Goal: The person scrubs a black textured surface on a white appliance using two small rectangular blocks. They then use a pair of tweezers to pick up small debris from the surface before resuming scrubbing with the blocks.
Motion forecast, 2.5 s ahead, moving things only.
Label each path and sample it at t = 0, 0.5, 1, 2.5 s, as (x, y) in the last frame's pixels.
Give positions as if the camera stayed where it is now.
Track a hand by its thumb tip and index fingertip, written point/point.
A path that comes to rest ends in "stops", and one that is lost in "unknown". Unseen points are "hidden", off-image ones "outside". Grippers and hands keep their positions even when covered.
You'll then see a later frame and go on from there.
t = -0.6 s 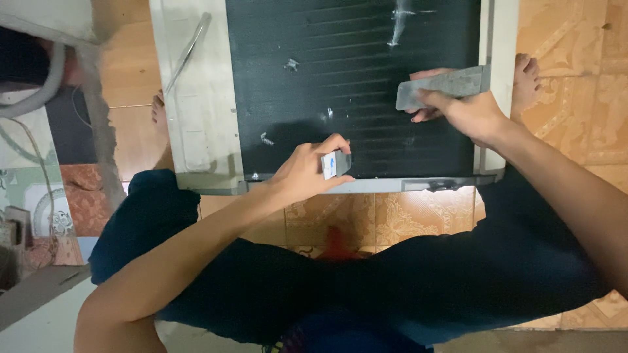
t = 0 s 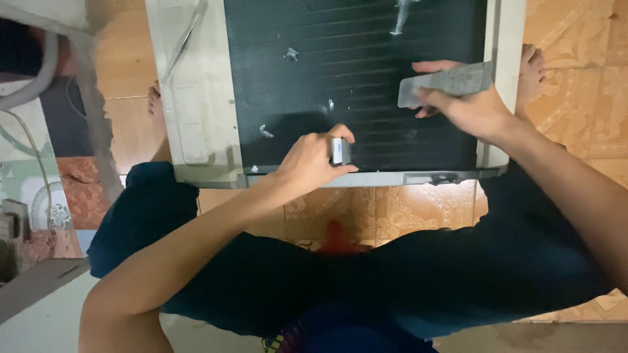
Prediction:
long gray rectangular block: (446, 84) (391, 124) (381, 132) (370, 127)
left hand: (349, 170)/(348, 140) (344, 174)/(352, 124) (345, 171)/(353, 132) (341, 167)/(347, 139)
right hand: (423, 96)/(415, 68) (381, 142)/(369, 110) (368, 153)/(362, 116) (359, 129)/(362, 136)

